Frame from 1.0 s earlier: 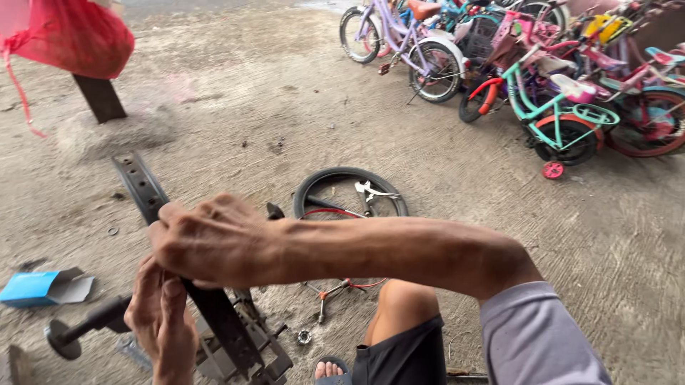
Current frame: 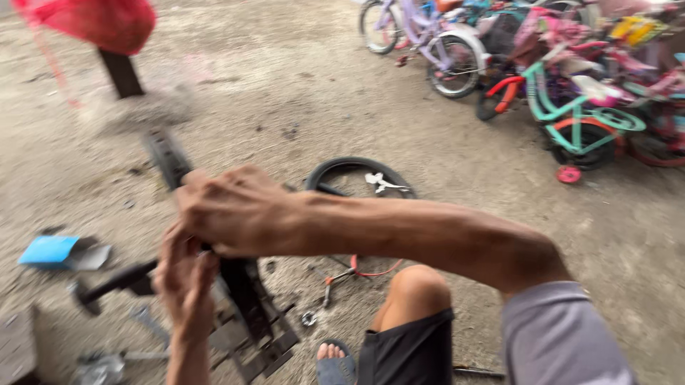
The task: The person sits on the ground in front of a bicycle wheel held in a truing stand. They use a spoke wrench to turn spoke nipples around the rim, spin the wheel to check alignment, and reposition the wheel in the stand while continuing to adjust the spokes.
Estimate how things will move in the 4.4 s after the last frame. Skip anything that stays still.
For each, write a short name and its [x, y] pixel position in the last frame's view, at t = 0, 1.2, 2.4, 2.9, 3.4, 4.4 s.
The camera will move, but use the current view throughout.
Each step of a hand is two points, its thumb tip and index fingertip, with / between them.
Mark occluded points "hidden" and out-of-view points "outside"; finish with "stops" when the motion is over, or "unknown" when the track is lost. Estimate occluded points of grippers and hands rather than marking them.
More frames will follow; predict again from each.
black spoked bicycle wheel rim: [219, 260] [203, 232] [206, 252] [215, 250] [224, 248] [185, 239]
left hand: [212, 253]/[198, 215] [238, 240]/[219, 197] [210, 268]/[190, 232] unknown
right hand: [210, 227]/[208, 203] [238, 203]/[240, 193] [365, 185]/[361, 179] [412, 312]/[409, 305] [398, 315]/[409, 320] [226, 189]/[215, 188]

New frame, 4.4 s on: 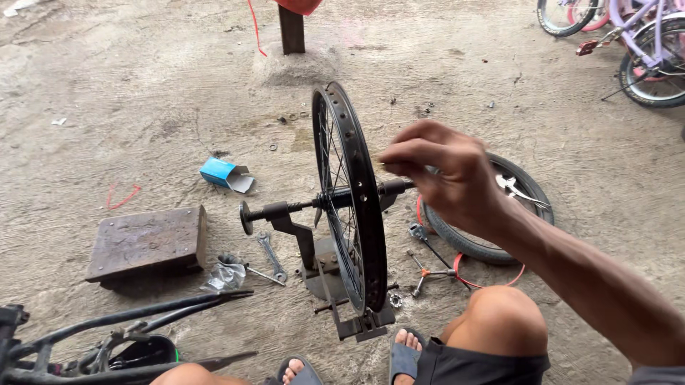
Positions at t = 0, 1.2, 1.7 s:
left hand: [246, 318]/[201, 262] [376, 214]/[357, 175] [380, 215]/[357, 174]
right hand: [392, 163]/[384, 161] [372, 165]/[348, 142] [371, 171]/[352, 148]

